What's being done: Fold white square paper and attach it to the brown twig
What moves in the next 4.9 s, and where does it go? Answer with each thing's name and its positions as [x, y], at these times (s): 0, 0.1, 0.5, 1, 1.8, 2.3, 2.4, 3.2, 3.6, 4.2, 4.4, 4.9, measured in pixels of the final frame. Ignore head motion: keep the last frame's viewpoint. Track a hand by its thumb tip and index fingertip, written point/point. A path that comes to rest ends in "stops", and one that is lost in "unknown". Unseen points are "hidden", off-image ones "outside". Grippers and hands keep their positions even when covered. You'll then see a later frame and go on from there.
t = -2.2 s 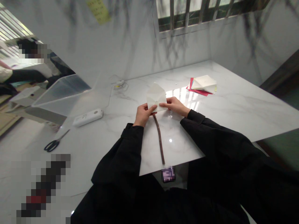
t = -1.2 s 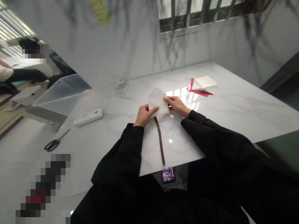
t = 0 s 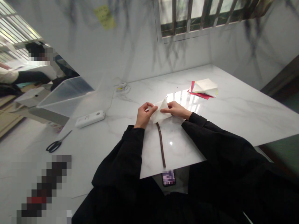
left hand: [158, 107]/[153, 109] [160, 109]/[153, 107] [160, 110]/[154, 100] [159, 109]/[152, 100] [161, 111]/[156, 104] [159, 108]/[156, 106] [159, 108]/[156, 105] [161, 109]/[158, 107] [163, 111]/[160, 109] [160, 108]/[157, 104] [158, 107]/[157, 108] [160, 109]/[158, 110]
right hand: [160, 111]/[163, 113] [160, 112]/[165, 114] [160, 105]/[164, 110] [163, 100]/[165, 107] [161, 111]/[166, 114] [161, 107]/[163, 109] [161, 108]/[162, 110] [160, 109]/[162, 110] [164, 100]/[166, 106] [160, 107]/[165, 112] [161, 105]/[166, 110] [159, 109]/[163, 113]

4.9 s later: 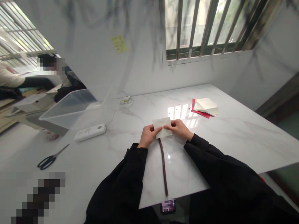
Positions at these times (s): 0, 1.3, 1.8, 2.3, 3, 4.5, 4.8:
white folded paper: [163, 128] [157, 123] [159, 124] [159, 125] [161, 127] stops
small push pin: hidden hidden hidden [169, 117] [163, 127] hidden hidden
left hand: [164, 127]/[162, 127] [157, 123]/[155, 122] [160, 124]/[158, 123] [161, 125]/[159, 123] [163, 126]/[161, 125] stops
right hand: [163, 126]/[167, 130] [171, 117]/[172, 117] [171, 118]/[173, 117] [169, 120]/[169, 120] [163, 128]/[164, 127] [162, 127]/[163, 116] [163, 127]/[162, 124]

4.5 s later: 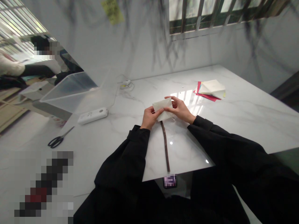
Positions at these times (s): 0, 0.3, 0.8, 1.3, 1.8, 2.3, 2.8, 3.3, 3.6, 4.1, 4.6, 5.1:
white folded paper: [163, 110] [164, 109] [170, 101] [172, 103] [170, 106] [169, 109] [168, 110] [168, 110] [168, 109] [166, 109] [172, 105] [171, 103]
brown twig: [166, 144] [166, 144] [166, 141] [148, 136] [150, 132] [151, 135] [150, 136] [150, 135] [151, 135] [152, 136] [154, 131] [154, 128]
left hand: [165, 109]/[163, 106] [166, 108]/[163, 106] [164, 112]/[163, 109] [158, 109]/[156, 105] [162, 108]/[161, 105] [164, 112]/[164, 109] [164, 112]/[165, 109] [165, 112]/[164, 109] [163, 111]/[164, 109] [165, 113]/[167, 107] [165, 114]/[166, 109] [165, 114]/[165, 109]
right hand: [163, 109]/[164, 99] [164, 109]/[163, 107] [171, 102]/[169, 102] [173, 104]/[171, 103] [170, 108]/[170, 106] [168, 110]/[168, 107] [168, 111]/[168, 109] [169, 110]/[169, 109] [168, 110]/[170, 108] [168, 111]/[166, 108] [172, 105]/[171, 105] [172, 103]/[171, 103]

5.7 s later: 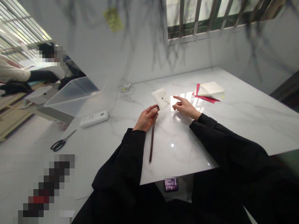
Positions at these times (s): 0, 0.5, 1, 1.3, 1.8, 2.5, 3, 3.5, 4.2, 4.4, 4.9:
white folded paper: [161, 99] [161, 98] [159, 97] [159, 97] [165, 100] [168, 103] [164, 100] [164, 100] stops
small push pin: [163, 98] [161, 98] [160, 97] [160, 97] [165, 100] [168, 103] [165, 100] [164, 100] stops
right hand: [174, 107]/[171, 98] [174, 109]/[170, 105] [167, 115]/[163, 114] [169, 111]/[166, 113] [177, 106]/[174, 96] [179, 104]/[175, 93] [179, 105]/[175, 101] [178, 106]/[174, 106] [176, 109]/[173, 112] stops

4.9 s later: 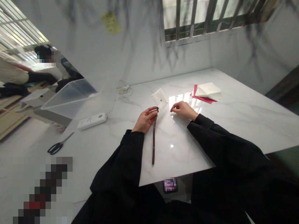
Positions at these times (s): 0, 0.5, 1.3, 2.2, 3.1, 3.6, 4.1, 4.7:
right hand: [174, 110]/[171, 112] [174, 110]/[171, 109] [174, 110]/[172, 111] outside/[192, 221] [175, 186]/[175, 182] [174, 189]/[174, 182] [181, 202]/[180, 197] [175, 99]/[178, 101]

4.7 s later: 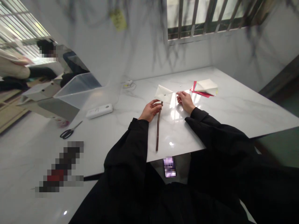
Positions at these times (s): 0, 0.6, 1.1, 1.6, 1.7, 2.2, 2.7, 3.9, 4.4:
right hand: [175, 92]/[178, 94] [174, 94]/[176, 96] [166, 124]/[174, 130] [178, 164]/[170, 160] [179, 165]/[170, 160] [175, 109]/[169, 108] [180, 99]/[177, 94] [178, 102]/[174, 99] [180, 100]/[176, 102]

